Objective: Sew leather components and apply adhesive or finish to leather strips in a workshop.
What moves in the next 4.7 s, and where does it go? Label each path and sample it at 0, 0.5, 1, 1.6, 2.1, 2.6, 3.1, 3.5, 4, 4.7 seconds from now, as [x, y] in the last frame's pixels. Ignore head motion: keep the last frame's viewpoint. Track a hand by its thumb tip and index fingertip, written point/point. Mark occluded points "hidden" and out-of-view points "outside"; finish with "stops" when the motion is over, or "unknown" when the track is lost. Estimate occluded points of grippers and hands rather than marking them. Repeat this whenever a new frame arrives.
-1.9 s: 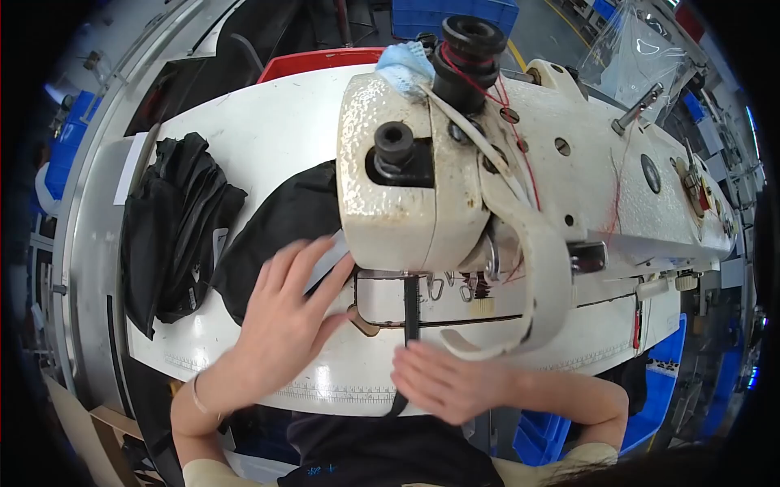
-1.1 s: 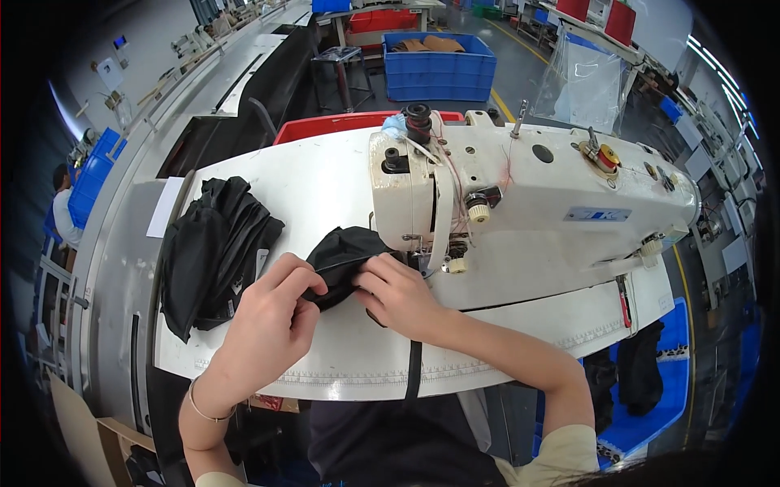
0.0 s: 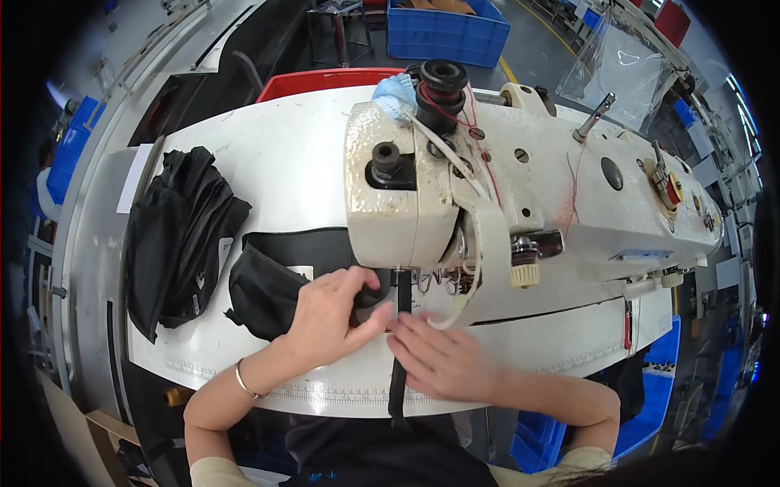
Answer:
black fabric zipper pouch: [292, 278] [269, 287] [255, 288] [251, 317] [260, 313] [270, 312] [263, 289] [269, 275] [276, 275] [277, 275]
left hand: [385, 310]/[371, 286] [356, 318]/[370, 301] [353, 322]/[369, 300] [357, 324]/[378, 304] [366, 328]/[383, 309] [382, 337]/[399, 315] [365, 317]/[384, 295] [371, 305]/[384, 291] [377, 308]/[395, 292] [367, 316]/[384, 295]
right hand: [413, 376]/[396, 343] [406, 330]/[389, 305] [417, 323]/[404, 307] [413, 337]/[398, 321] [415, 355]/[402, 341] [425, 356]/[422, 346] [416, 338]/[399, 321] [411, 339]/[397, 322] [411, 330]/[402, 317] [412, 323]/[394, 306]

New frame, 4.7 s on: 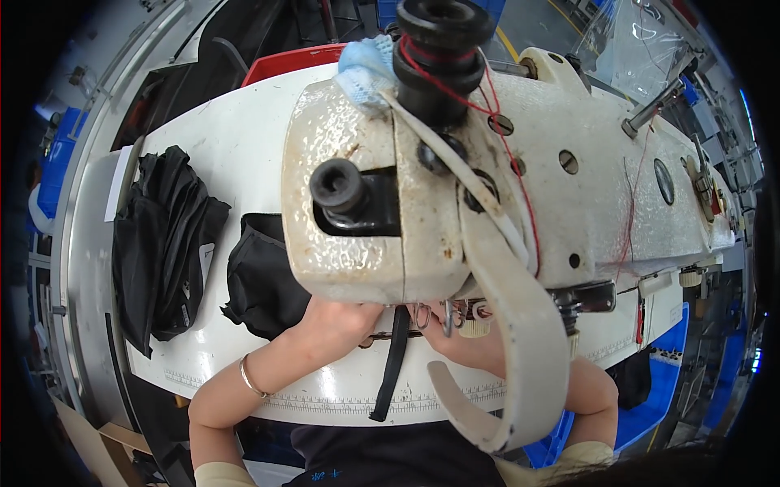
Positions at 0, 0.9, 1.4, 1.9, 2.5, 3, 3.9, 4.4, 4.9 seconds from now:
black fabric zipper pouch: [266, 280] [288, 258] [271, 265] [266, 339] [299, 281] [346, 334] [349, 331] [339, 328] hidden
black leather strip: [399, 343] [400, 332] [402, 343] [399, 362] [402, 323] [409, 333] [406, 331] [402, 324] hidden
left hand: [367, 317]/[384, 294] [380, 305]/[381, 280] [345, 284]/[360, 273] [373, 338]/[391, 319] [381, 339]/[386, 320] [374, 419]/[390, 411] [389, 412]/[400, 393] [382, 392]/[397, 372] unknown
right hand: [416, 327]/[396, 308] [446, 305]/[425, 282] [430, 341]/[420, 327] [421, 350]/[407, 337] [437, 361]/[419, 342] [433, 403]/[421, 392] [435, 409]/[424, 398] [432, 396]/[419, 377] [423, 335]/[426, 330]

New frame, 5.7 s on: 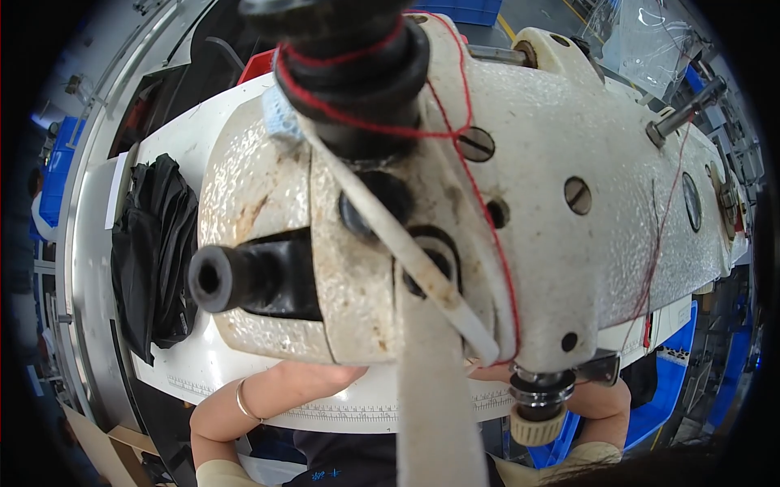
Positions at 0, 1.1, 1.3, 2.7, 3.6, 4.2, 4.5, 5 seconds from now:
black fabric zipper pouch: hidden [296, 330] [258, 224] [576, 422] [565, 391] hidden hidden hidden
stack of black fabric pouches: hidden hidden hidden [625, 433] [625, 433] [625, 433] [598, 446] [586, 447]
right hand: [425, 341]/[421, 329] [427, 304]/[426, 290] [425, 319]/[414, 307] [583, 444]/[588, 421] [529, 430]/[538, 407] [550, 446]/[593, 410] [546, 445]/[575, 445] [554, 447]/[550, 440]

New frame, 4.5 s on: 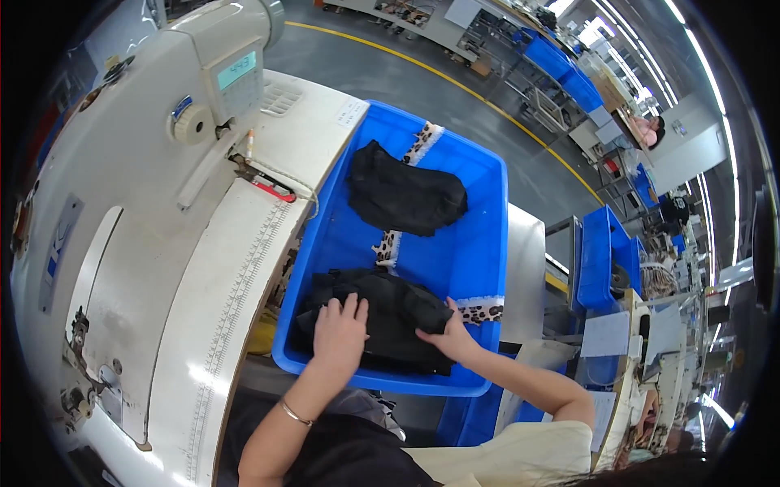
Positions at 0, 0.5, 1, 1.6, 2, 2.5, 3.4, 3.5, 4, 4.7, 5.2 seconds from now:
stack of black fabric pouches: [380, 319] [375, 334] [400, 337] [475, 97] [422, 155] [430, 157] [406, 168] stops
stack of black fabric pouches: hidden hidden hidden [370, 317] [370, 317] [370, 317] [370, 317] [370, 317] [368, 318] [382, 338] [494, 225]
left hand: [363, 337]/[364, 301] [351, 336]/[351, 301] [366, 337]/[355, 286] [359, 186]/[348, 146] [383, 255]/[369, 221] [408, 187]/[424, 157] [335, 259]/[353, 235] [340, 297]/[354, 276] [338, 342]/[323, 335] [369, 400]/[369, 388] [380, 379]/[371, 361]
right hand: [413, 336]/[452, 295] [410, 335]/[416, 326] [436, 322]/[439, 298] [522, 116]/[518, 115] [469, 174]/[465, 173] [459, 175]/[482, 151] [409, 208]/[397, 196] [394, 280]/[384, 254] [371, 312]/[352, 267] [365, 340]/[354, 320] [545, 211]/[535, 198]

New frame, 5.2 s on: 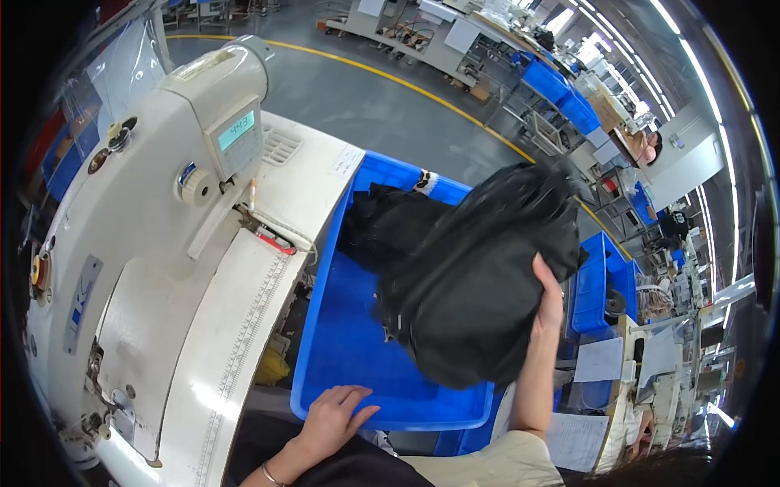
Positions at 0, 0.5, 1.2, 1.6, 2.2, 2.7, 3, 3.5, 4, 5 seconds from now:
stack of black fabric pouches: [481, 280] [418, 222] [419, 216] [415, 214] [415, 214] hidden hidden hidden hidden hidden
blue plastic bin: [384, 298] [384, 298] [384, 298] [384, 298] [413, 271] outside hidden hidden hidden hidden
left hand: [376, 411]/[369, 395] [389, 350]/[385, 319] [397, 252]/[399, 225] [405, 344]/[397, 304] [375, 377]/[362, 362] outside outside unknown
right hand: [533, 260]/[527, 245] [448, 230]/[445, 236] [411, 249]/[422, 216] [439, 230]/[451, 208] [493, 266]/[506, 247] [359, 248]/[358, 213] outside outside outside outside

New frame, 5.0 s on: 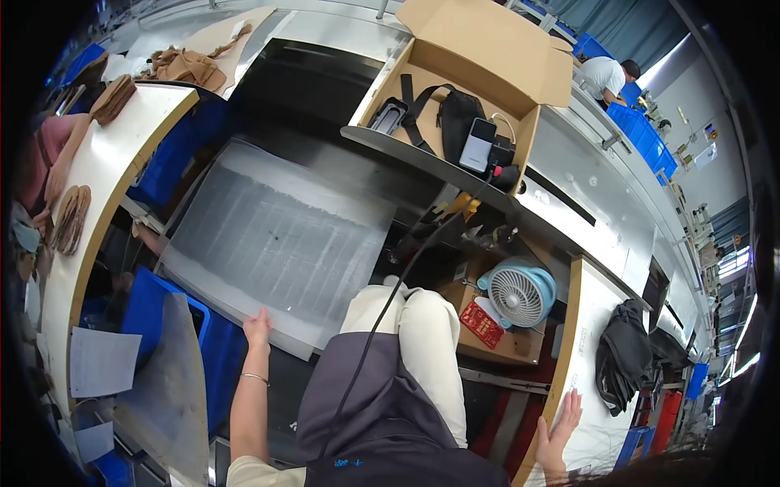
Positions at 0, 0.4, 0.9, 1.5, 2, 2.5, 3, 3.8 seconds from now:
translucent plastic sheet: [280, 241] [278, 242] [274, 241] [277, 224] [290, 214] [296, 219] [308, 182] [338, 151]
left hand: [264, 308]/[261, 314] [262, 312]/[260, 309] [261, 309]/[258, 310] [288, 281]/[279, 275] [217, 231]/[199, 223] [197, 210]/[195, 209] [200, 234]/[198, 227] [264, 253]/[244, 240]

